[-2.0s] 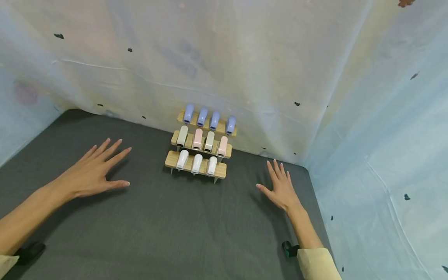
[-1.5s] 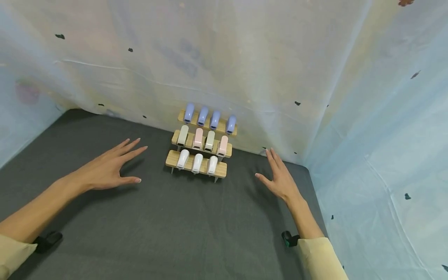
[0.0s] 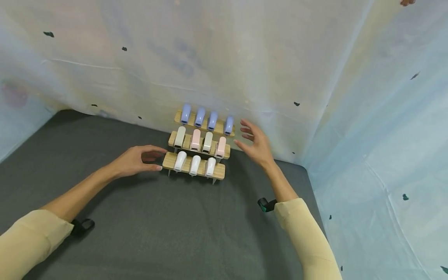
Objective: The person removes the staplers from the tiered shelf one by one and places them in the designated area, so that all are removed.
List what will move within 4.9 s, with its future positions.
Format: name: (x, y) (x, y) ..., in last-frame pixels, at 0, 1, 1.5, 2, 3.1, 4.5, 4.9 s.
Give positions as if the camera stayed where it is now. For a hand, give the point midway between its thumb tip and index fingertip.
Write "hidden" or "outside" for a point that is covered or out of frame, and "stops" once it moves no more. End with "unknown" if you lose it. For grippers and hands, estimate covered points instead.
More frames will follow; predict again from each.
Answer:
blue mini stapler: (229, 125) (229, 125) (229, 125) (231, 127) (243, 141) (236, 159) (236, 159)
right hand: (234, 131) (224, 124) (222, 124) (225, 126) (237, 141) (232, 155) (232, 155)

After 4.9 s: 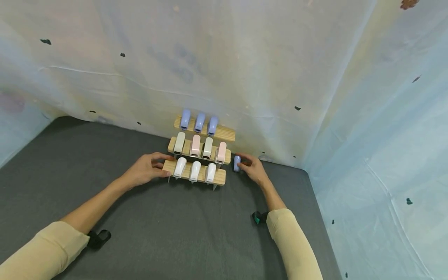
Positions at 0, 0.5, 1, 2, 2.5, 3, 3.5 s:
right hand: (233, 159) (231, 160) (231, 159) (239, 146) (232, 137) (221, 128) (214, 125)

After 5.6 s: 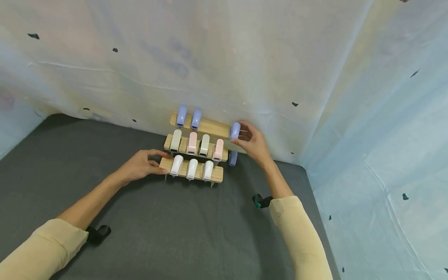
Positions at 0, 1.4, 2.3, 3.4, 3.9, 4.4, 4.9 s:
blue mini stapler: (235, 131) (245, 152) (240, 160) stops
right hand: (230, 131) (241, 152) (236, 160) (238, 155) (238, 147) (233, 137) (223, 129)

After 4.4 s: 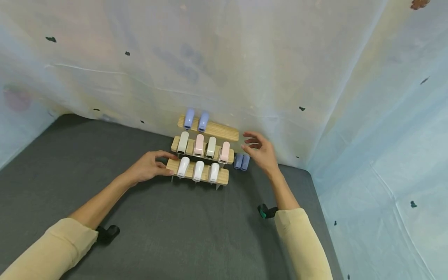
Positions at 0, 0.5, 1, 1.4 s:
right hand: (239, 140) (230, 132) (218, 126) (208, 123)

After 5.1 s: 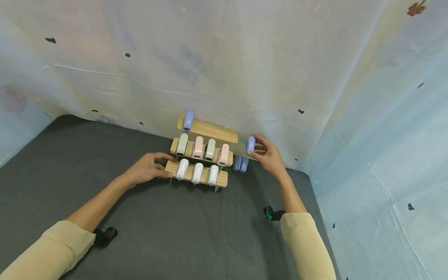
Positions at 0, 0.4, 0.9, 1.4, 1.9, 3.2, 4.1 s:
blue mini stapler: (251, 145) (253, 151) (254, 158) (253, 163) (250, 166) stops
right hand: (246, 144) (249, 150) (251, 157) (249, 163) (246, 166) (248, 164) (248, 152)

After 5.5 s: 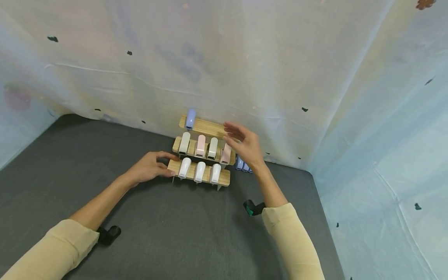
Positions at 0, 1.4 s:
right hand: (221, 131) (193, 118)

